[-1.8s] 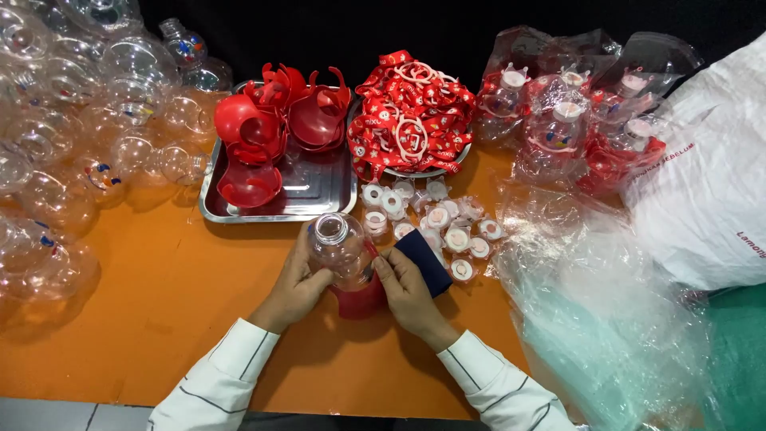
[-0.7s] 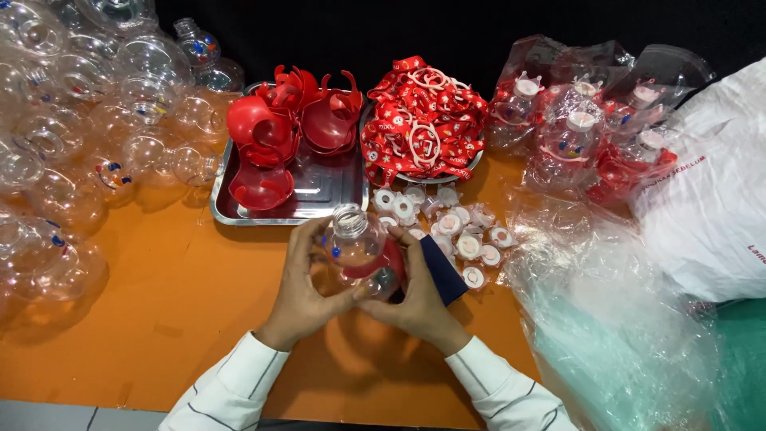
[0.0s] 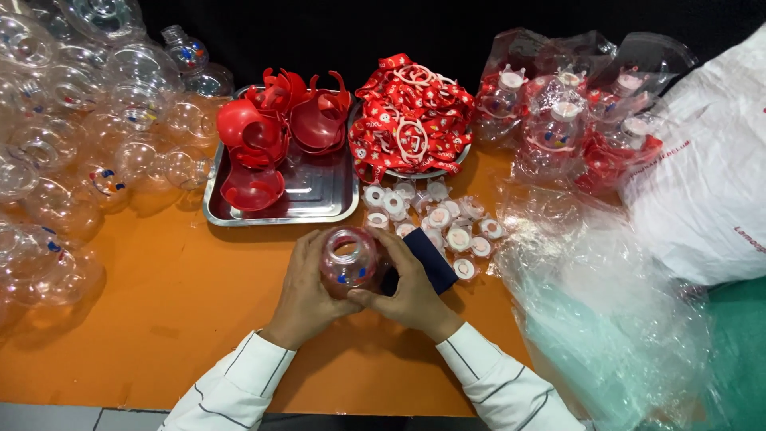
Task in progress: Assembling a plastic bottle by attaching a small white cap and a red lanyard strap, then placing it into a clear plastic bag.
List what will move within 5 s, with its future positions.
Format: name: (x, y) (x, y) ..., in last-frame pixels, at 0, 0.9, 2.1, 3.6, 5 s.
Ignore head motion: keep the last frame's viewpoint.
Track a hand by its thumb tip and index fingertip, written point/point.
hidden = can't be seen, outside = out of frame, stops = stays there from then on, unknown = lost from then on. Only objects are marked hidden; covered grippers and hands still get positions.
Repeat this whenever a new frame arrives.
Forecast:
small white crown cap: hidden hidden hidden (470, 229) (412, 219)
dark blue folded cloth: (429, 260) (429, 260) (391, 275) (411, 301) (411, 301)
right hand: (348, 299)/(365, 230) (399, 246)/(424, 219) (383, 283)/(395, 264) (457, 226)/(470, 209) (409, 228)/(415, 216)

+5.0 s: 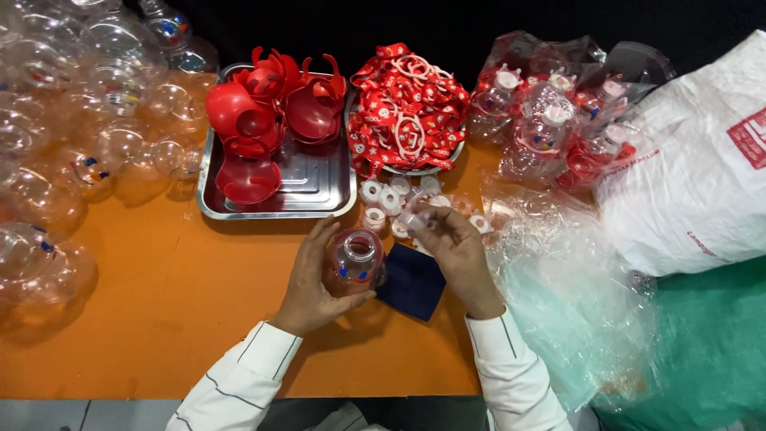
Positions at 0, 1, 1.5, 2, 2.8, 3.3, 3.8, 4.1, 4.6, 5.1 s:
red lanyard with pink ring: hidden hidden hidden hidden hidden hidden hidden hidden (408, 128) (447, 85)
small white crown cap: (416, 220) (356, 245) (354, 245) (354, 243) (357, 242) (364, 230) (459, 205) (436, 206) hidden hidden
left hand: (375, 298)/(339, 225) (372, 285)/(345, 229) (375, 285)/(344, 228) (374, 285)/(345, 227) (375, 287)/(346, 228) (376, 287)/(346, 229) (370, 286)/(342, 230) (367, 288)/(338, 228) (329, 276)/(320, 224) (327, 268)/(316, 225)
right hand: (413, 229)/(419, 217) (340, 270)/(357, 214) (347, 262)/(346, 223) (348, 267)/(341, 211) (341, 261)/(355, 228) (349, 252)/(353, 207) (446, 216)/(461, 193) (424, 217)/(436, 193) (388, 150)/(406, 141) (483, 29)/(479, 21)

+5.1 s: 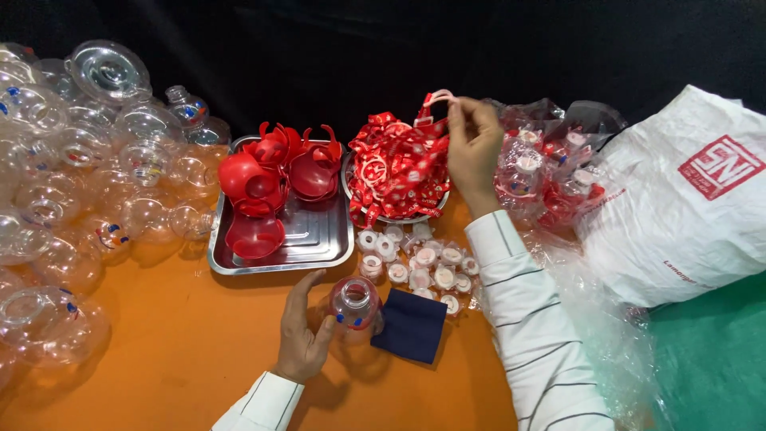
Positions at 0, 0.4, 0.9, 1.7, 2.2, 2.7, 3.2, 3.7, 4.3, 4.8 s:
red lanyard with pink ring: (429, 150) (486, 161) (500, 288) (435, 401) (382, 391) (385, 412) (367, 385) (362, 380) stops
left hand: (330, 315)/(320, 275) (306, 306)/(301, 271) (465, 282)/(433, 206) (362, 357)/(390, 304) (240, 394)/(247, 355) (353, 383)/(362, 383) (347, 311)/(341, 319) (346, 298)/(342, 305) stops
right hand: (453, 106)/(449, 100) (545, 51)/(535, 45) (534, 198)/(534, 178) (485, 367)/(461, 369) (519, 370)/(494, 379) (403, 379)/(381, 385) (376, 323)/(380, 319) (372, 308)/(380, 313) (375, 296)/(381, 306) (378, 288)/(383, 304)

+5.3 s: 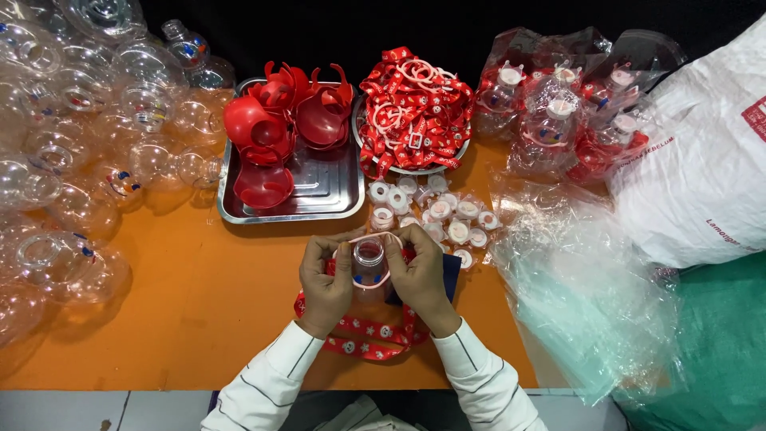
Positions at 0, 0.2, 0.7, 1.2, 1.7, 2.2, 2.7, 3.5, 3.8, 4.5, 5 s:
red lanyard with pink ring: (365, 329) (372, 329) (377, 334) (378, 337) (378, 337) (379, 335) (362, 331) (298, 300) (303, 313) (291, 308) (317, 313)
left hand: (348, 244)/(348, 250) (352, 243)/(351, 255) (342, 252)/(341, 264) (343, 258)/(340, 264) (343, 263)/(340, 268) (335, 252)/(341, 272) (326, 297)/(326, 277) (224, 273)/(222, 266) (269, 310)/(242, 277) (390, 298)/(364, 237) (391, 296)/(369, 237)
right hand: (389, 237)/(396, 255) (396, 237)/(405, 256) (389, 258)/(394, 275) (393, 263)/(396, 274) (395, 256)/(398, 269) (401, 246)/(393, 259) (349, 299)/(365, 235) (354, 290)/(379, 231) (353, 296)/(372, 230) (398, 259)/(393, 262) (398, 263)/(395, 263)

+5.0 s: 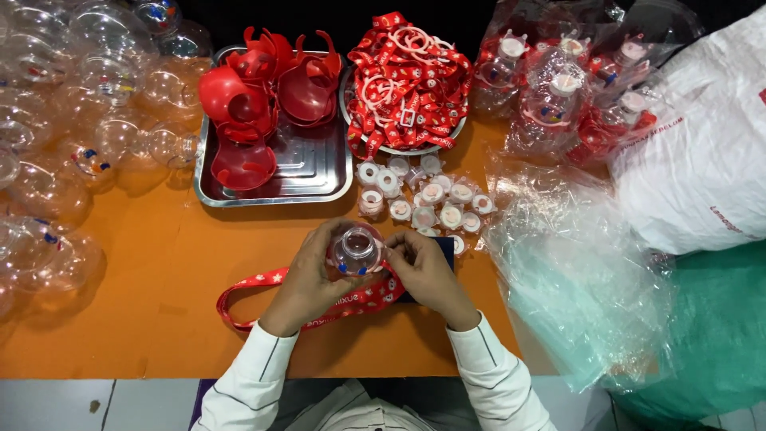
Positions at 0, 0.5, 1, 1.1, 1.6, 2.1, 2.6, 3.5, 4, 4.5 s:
red lanyard with pink ring: (299, 302) (277, 294) stops
small white crown cap: hidden hidden hidden hidden (414, 176) (433, 184) (376, 240) (362, 247) stops
right hand: (385, 249)/(381, 249) (457, 215)/(467, 206) (393, 199)/(384, 166) (392, 196)/(369, 163) (419, 189)/(410, 157) (420, 190)/(420, 173) (383, 234)/(369, 225) (346, 267)/(354, 233) (365, 265)/(336, 239) (359, 277)/(347, 217)

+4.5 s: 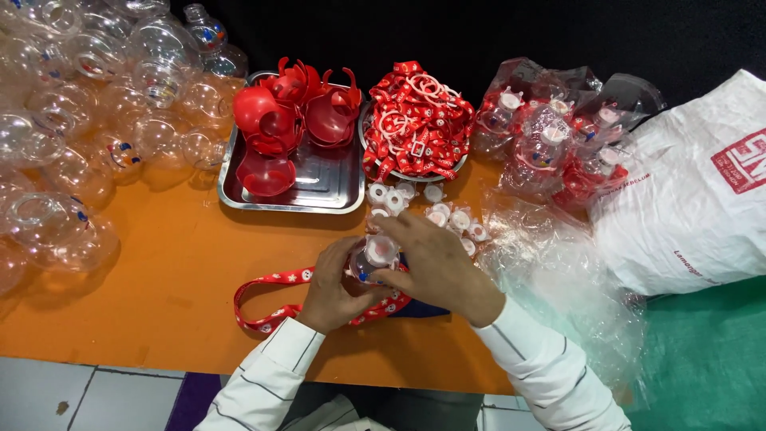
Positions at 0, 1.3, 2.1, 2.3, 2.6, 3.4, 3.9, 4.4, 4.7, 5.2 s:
red lanyard with pink ring: (285, 297) (285, 297) (346, 305) (352, 308) (355, 318) (354, 301) (359, 306) (366, 313) stops
small white crown cap: (381, 249) (387, 247) (371, 256) (363, 253) (371, 260) stops
left hand: (392, 294)/(364, 240) (393, 295)/(358, 226) (332, 269)/(327, 263) (322, 267)/(319, 254) (318, 283)/(317, 252) (266, 274)/(276, 241) (288, 280)/(284, 248) (365, 294)/(365, 240) (367, 297)/(368, 244) (379, 304)/(361, 247)
right hand: (375, 274)/(371, 220) (381, 285)/(401, 209) (405, 284)/(406, 277) (408, 289)/(413, 283) (428, 277)/(426, 278) (443, 279)/(448, 275) (440, 292)/(443, 275) (379, 275)/(382, 220) (374, 276)/(397, 220) (370, 303)/(395, 246)

